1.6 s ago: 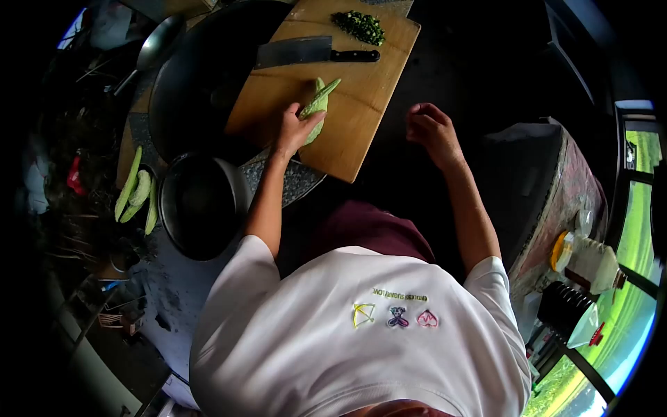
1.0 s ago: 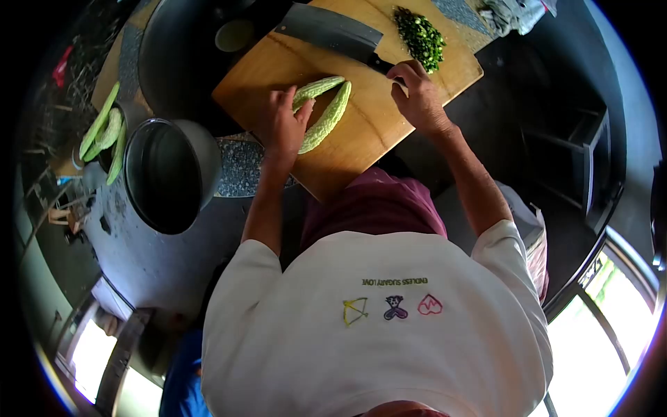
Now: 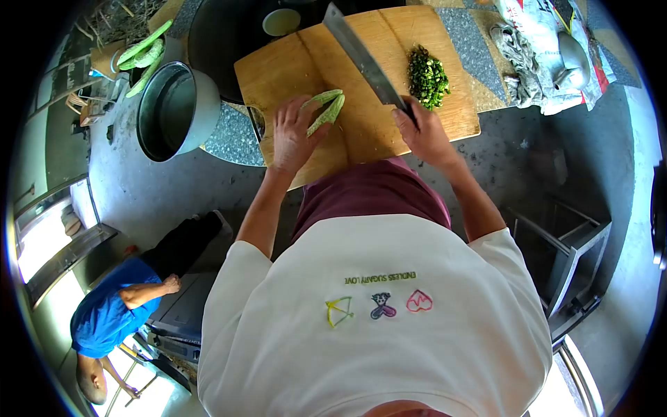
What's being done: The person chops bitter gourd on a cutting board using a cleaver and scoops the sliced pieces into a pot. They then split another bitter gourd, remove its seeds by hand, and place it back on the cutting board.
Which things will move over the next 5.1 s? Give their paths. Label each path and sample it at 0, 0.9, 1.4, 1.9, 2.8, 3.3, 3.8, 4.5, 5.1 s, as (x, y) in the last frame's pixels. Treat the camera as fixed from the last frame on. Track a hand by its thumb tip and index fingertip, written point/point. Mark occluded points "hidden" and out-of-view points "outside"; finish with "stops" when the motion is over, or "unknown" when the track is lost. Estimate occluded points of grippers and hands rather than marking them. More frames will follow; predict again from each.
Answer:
steel cleaver with black handle: (372, 67) (347, 100) (334, 93) (334, 94) (336, 92) (338, 90) (334, 88) (330, 90) (323, 89)
pair of pale green bitter gourd halves: (320, 113) (314, 119) (316, 128) stops
left hand: (324, 121)/(314, 97) (337, 107)/(335, 103) (335, 107)/(337, 100) (335, 105)/(338, 100) (335, 104)/(336, 101) (335, 105)/(336, 101) (335, 104)/(335, 100) (329, 113)/(329, 107) (327, 111)/(329, 104)
right hand: (395, 113)/(397, 104) (370, 130)/(377, 119) (370, 131)/(374, 121) (370, 133)/(378, 125) (367, 130)/(376, 126) (369, 132)/(379, 128) (362, 129)/(369, 125) (364, 124)/(371, 120) (359, 127)/(366, 122)

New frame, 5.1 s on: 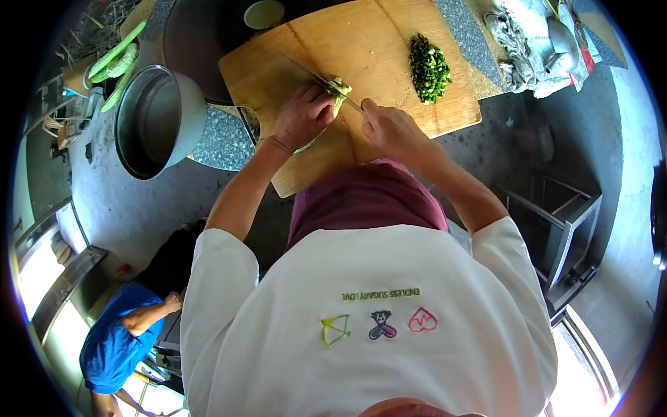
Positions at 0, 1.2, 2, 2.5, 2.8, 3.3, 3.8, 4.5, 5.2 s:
steel cleaver with black handle: (327, 83) (327, 87) (331, 88) (334, 84) (337, 87) (320, 92) (316, 95) (314, 91) (318, 86)
left hand: (328, 106)/(331, 99) (327, 106)/(332, 99) (326, 107)/(328, 101) (327, 106)/(327, 102) (318, 114)/(316, 110) stops
right hand: (367, 122)/(374, 117) (364, 126)/(371, 118) (367, 124)/(373, 119) (366, 119)/(373, 115) (374, 127)/(380, 123) (352, 132)/(359, 125) (350, 131)/(355, 125) (353, 129)/(359, 122) (350, 123)/(357, 116)

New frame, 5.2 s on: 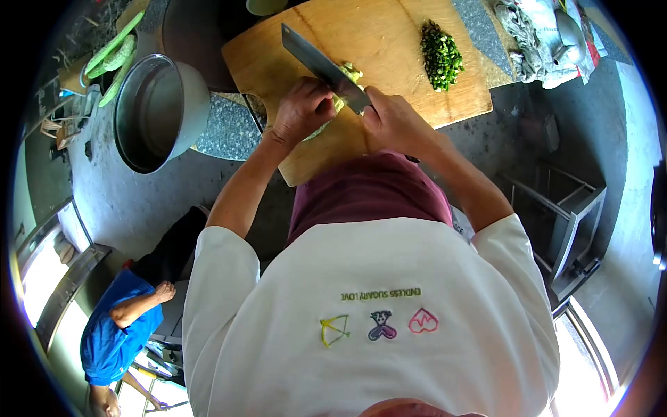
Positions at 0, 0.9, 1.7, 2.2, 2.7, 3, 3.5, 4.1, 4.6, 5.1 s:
steel cleaver with black handle: (329, 72) (332, 75) (317, 81) (317, 82) (318, 81) (323, 80) (334, 73) (387, 36) (379, 35) (342, 66)
pile of bitter gourd slices: (351, 73) (351, 73) (351, 73) (351, 73) (351, 73) (351, 73) (351, 73) (351, 73) (370, 67) (367, 61)
left hand: (327, 100)/(329, 95) (319, 105)/(319, 100) (323, 107)/(324, 101) (322, 108)/(325, 102) (323, 109)/(324, 103) (322, 110)/(323, 103) (322, 105)/(321, 103) (361, 133)/(363, 131) (369, 108)/(377, 100) (373, 106)/(379, 83)
right hand: (364, 110)/(371, 103) (372, 113)/(376, 108) (360, 121)/(364, 111) (359, 124)/(363, 115) (353, 120)/(359, 115) (358, 119)/(366, 113) (366, 107)/(370, 103) (410, 72)/(415, 79) (406, 82)/(415, 70) (393, 104)/(397, 80)

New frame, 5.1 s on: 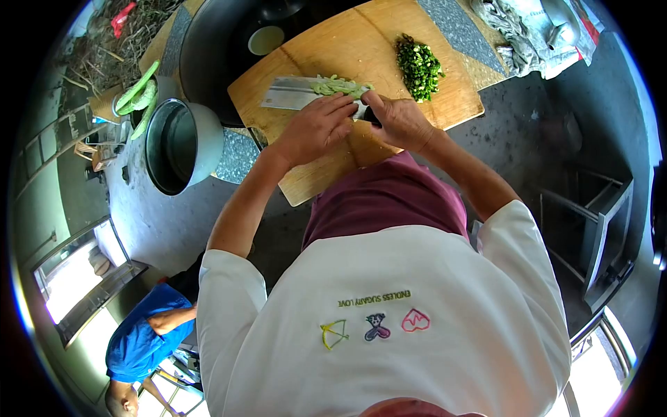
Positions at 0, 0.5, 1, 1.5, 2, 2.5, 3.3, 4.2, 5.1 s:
steel cleaver with black handle: (318, 96) (337, 113) (330, 118) (324, 114) (327, 101) (325, 112) (315, 114) (311, 106) (315, 103)
pair of pale green bitter gourd halves: (299, 139) (299, 139) (299, 139) (304, 139) (314, 126) (323, 122) (323, 126) stops
left hand: (348, 127)/(353, 105) (348, 96)/(352, 88) (334, 77)/(342, 58) (302, 145)/(298, 134) (318, 140)/(314, 129) (324, 130)/(323, 124) stops
right hand: (372, 122)/(368, 99) (383, 130)/(377, 107) (378, 138)/(372, 116) (366, 146)/(367, 141) (365, 142)/(365, 134) (364, 141)/(362, 133) (352, 146)/(360, 143) (344, 140)/(353, 135) (347, 132)/(356, 131)

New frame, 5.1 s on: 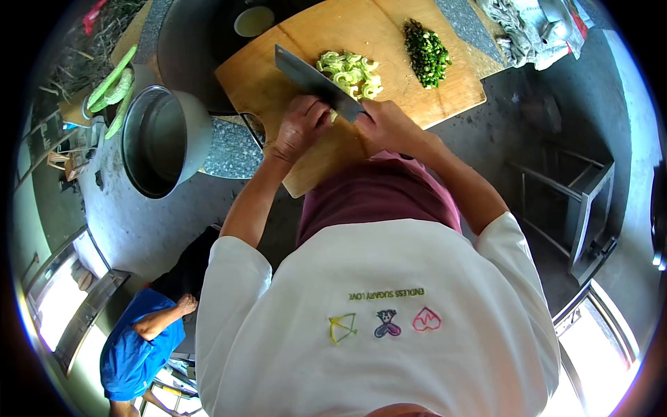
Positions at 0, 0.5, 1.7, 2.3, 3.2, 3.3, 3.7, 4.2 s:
steel cleaver with black handle: (323, 85) (323, 90) (305, 93) (312, 94) (318, 87) (317, 91) (305, 98) (302, 107)
pair of pale green bitter gourd halves: (330, 116) (323, 116) (325, 119) (325, 120) (321, 120) stops
left hand: (326, 114)/(326, 108) (316, 120)/(318, 115) (317, 119)/(318, 113) (316, 118)/(319, 113) (313, 121)/(312, 115) (308, 123)/(306, 117) stops
right hand: (359, 118)/(367, 116) (368, 123)/(376, 119) (348, 127)/(356, 124) (352, 130)/(359, 125) (360, 123)/(368, 119) (359, 127)/(366, 124) (343, 134)/(351, 130) (352, 137)/(359, 133)

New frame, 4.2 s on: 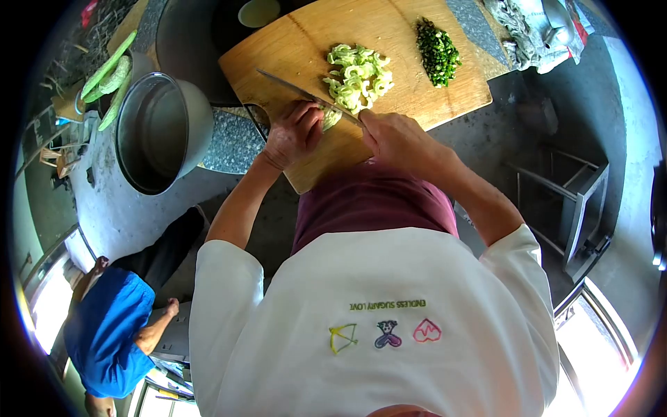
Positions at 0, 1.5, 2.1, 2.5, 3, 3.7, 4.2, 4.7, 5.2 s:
steel cleaver with black handle: (316, 99) (303, 93) (310, 97) (301, 97) (298, 99) (301, 104) (301, 101) (303, 98) (312, 83)
pair of pale green bitter gourd halves: (328, 118) (325, 125) (321, 120) (324, 125) (323, 126) stops
left hand: (319, 119)/(320, 115) (318, 124)/(319, 116) (317, 133)/(316, 127) (317, 131)/(316, 126) (316, 130)/(318, 124) (317, 130)/(318, 124) (315, 132)/(316, 126) (315, 131)/(315, 126) (312, 133)/(311, 130)
right hand: (368, 133)/(375, 128) (345, 127)/(348, 123) (359, 134)/(363, 127) (349, 132)/(350, 126) (347, 133)/(349, 128) (347, 138)/(350, 132) (344, 136)/(346, 130) (339, 133)/(342, 127) (355, 119)/(357, 115)

